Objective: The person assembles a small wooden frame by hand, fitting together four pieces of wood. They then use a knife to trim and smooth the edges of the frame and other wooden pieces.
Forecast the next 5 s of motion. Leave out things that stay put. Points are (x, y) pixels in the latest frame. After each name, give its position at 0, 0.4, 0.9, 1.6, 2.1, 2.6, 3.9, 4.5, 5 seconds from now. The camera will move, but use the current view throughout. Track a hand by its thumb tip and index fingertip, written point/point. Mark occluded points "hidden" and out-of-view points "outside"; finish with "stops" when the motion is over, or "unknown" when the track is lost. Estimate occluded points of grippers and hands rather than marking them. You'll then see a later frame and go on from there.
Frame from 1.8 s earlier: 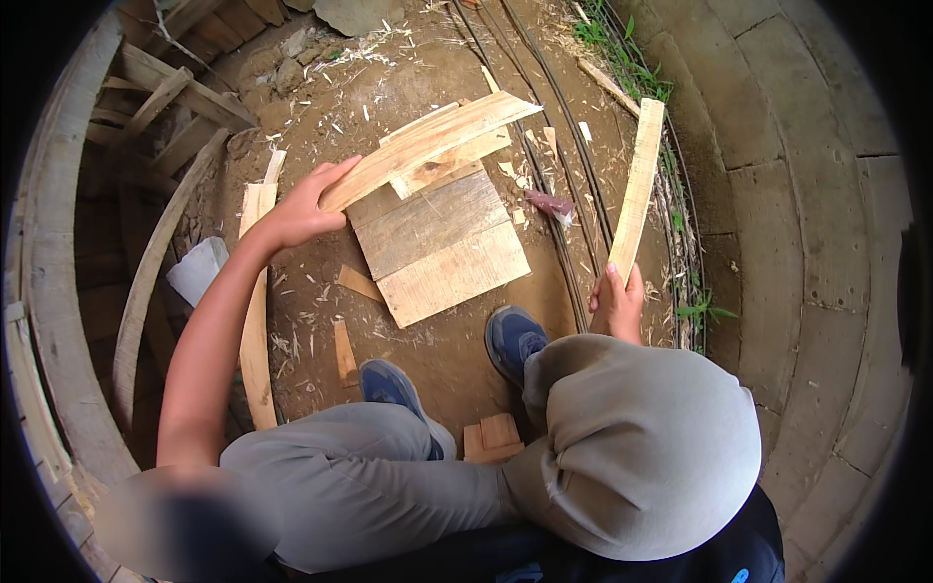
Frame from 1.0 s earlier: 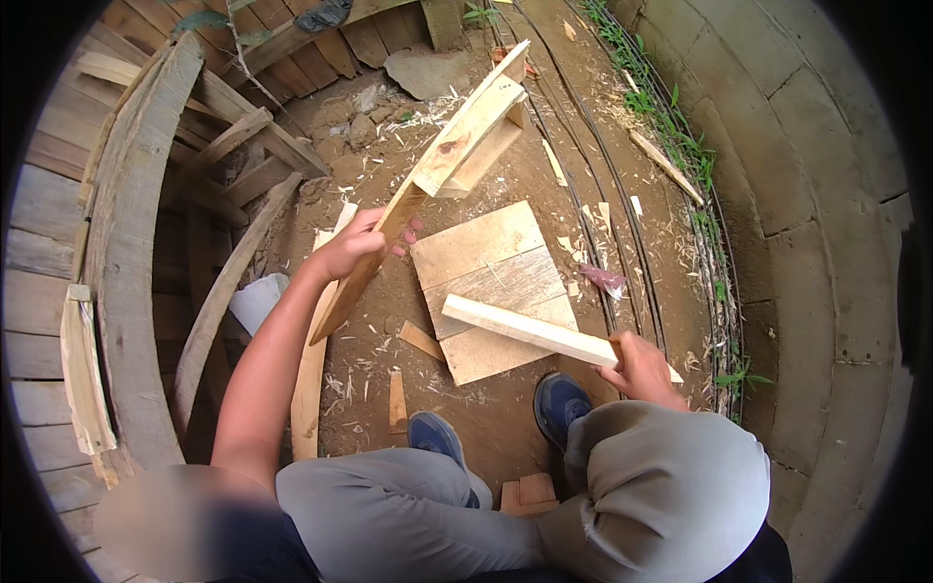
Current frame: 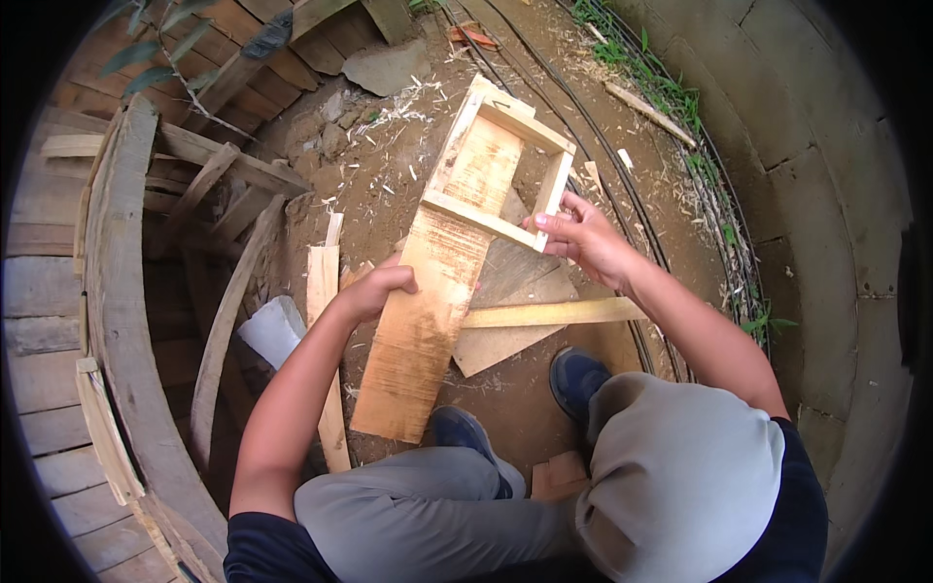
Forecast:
wooden frame attached to a plank: (459, 216) (453, 246) stops
long wooden strip with pointed end: (557, 312) (557, 312) (557, 312) (541, 317) (581, 341) (571, 327) (587, 240) (545, 293) (521, 340)
left hand: (415, 284)/(451, 260) (439, 301)/(438, 272) (419, 283)/(392, 247) (443, 299)/(405, 248) (432, 294)/(399, 238) (443, 296)/(404, 243) (441, 300)/(403, 240) (417, 312)/(392, 280) (404, 293)/(402, 287)
right hand: (538, 217)/(536, 206) (512, 243)/(529, 233) (531, 240)/(551, 259) (553, 329)/(540, 300) (607, 349)/(584, 330) (605, 344)/(589, 321) (616, 280)/(621, 255) (591, 326)/(587, 296) (552, 347)/(531, 323)

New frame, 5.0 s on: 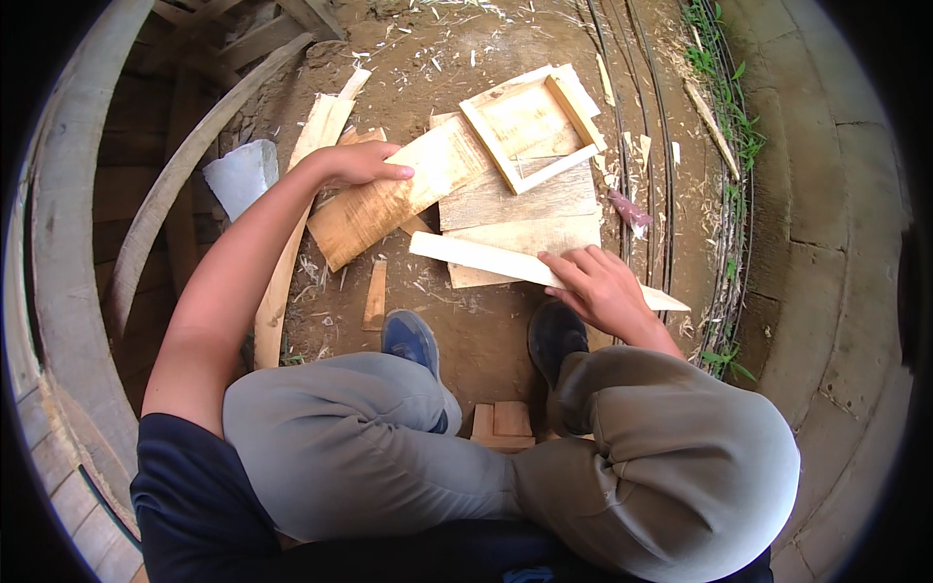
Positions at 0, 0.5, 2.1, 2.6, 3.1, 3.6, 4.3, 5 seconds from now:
wooden frame attached to a plank: (478, 141) (470, 143) (504, 151) (507, 143) (485, 174) (486, 149) (475, 148) (507, 127)
curved knife with wooden handle: hidden hidden hidden hidden hidden (677, 92) (610, 144) (633, 142)
left hand: (411, 175)/(405, 168) (413, 163)/(407, 174) (465, 112)/(469, 87) (534, 151)/(534, 141) (515, 308)/(521, 291) (531, 223)/(520, 182) (480, 226)/(491, 211) (446, 186)/(469, 191)
right hand: (557, 291)/(547, 257) (536, 280)/(524, 249) unknown

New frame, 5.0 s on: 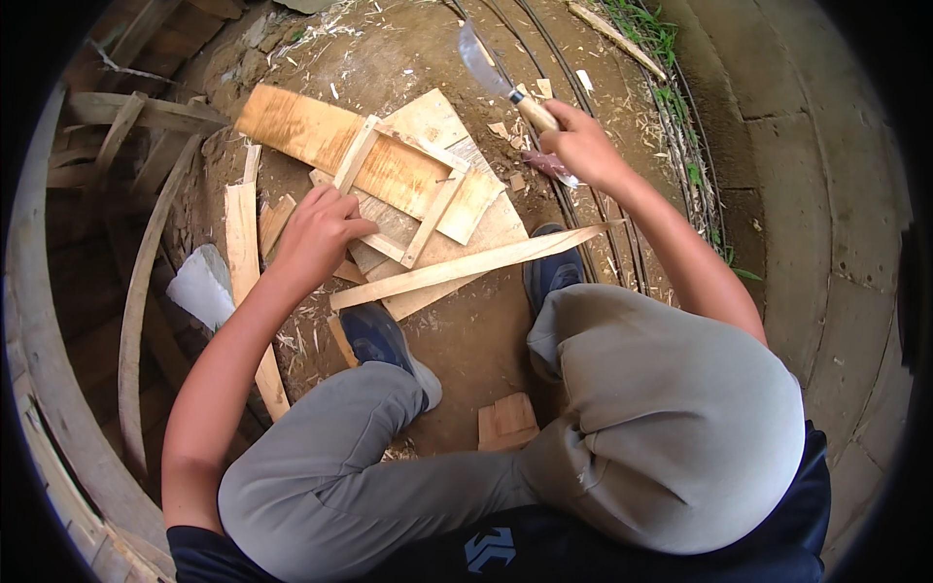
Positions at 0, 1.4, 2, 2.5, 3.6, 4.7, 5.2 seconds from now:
wooden frame attached to a plank: (367, 154) (371, 139) (353, 166) (352, 159) (323, 193) (356, 214) (351, 213)
curved knife with wooden handle: (515, 96) (509, 183) (559, 123) (510, 150) (479, 153) (503, 189) (527, 135)
left hand: (347, 232)/(369, 227) (331, 155)/(334, 136) (342, 202)/(329, 183) (344, 187)/(330, 193) (329, 225)/(319, 247) (368, 214)/(355, 206) (386, 238)/(347, 268)
right hand: (545, 141)/(533, 128) (544, 182)/(536, 163) (591, 129)/(581, 107) (532, 163)/(535, 156) (511, 184)/(507, 158) (539, 208)/(535, 186) (562, 135)/(555, 124)

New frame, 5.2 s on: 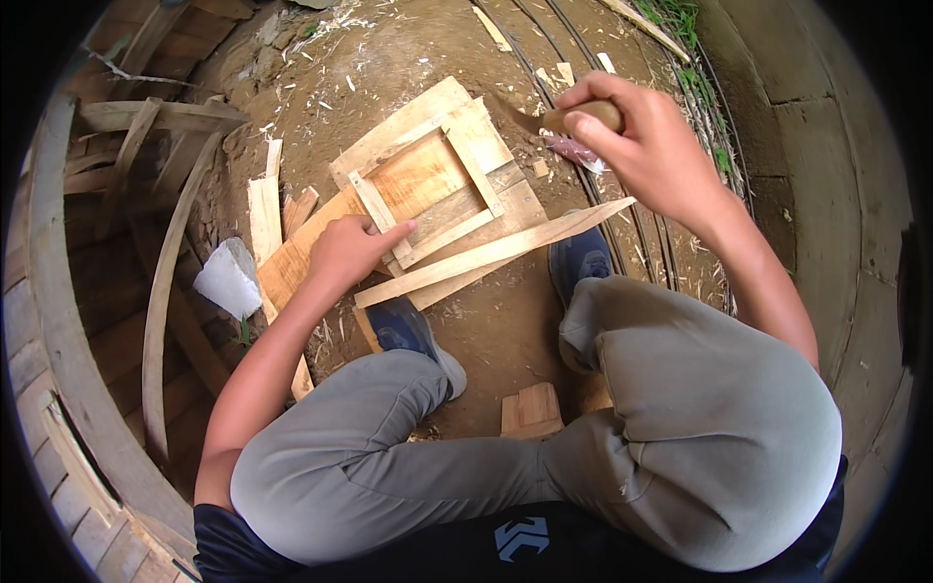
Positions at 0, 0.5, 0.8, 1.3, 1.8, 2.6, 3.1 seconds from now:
wooden frame attached to a plank: (372, 204) (329, 110) (369, 80) (437, 84) (432, 90) (452, 95) (420, 111)
curved knife with wooden handle: (542, 121) (597, 40) (606, 108) (515, 188) (507, 190) (469, 231) (463, 232)
left hand: (408, 228)/(370, 258) (315, 134)/(299, 122) (343, 81)/(333, 64) (411, 84)/(408, 68) (403, 94)/(410, 79) (416, 87)/(422, 74) (380, 148)/(383, 133)
right hand: (578, 120)/(571, 108) (650, 60)/(635, 37) (678, 115)/(650, 92) (581, 193)/(556, 177) (565, 198)/(546, 179) (505, 254)/(509, 239) (493, 250)/(499, 239)

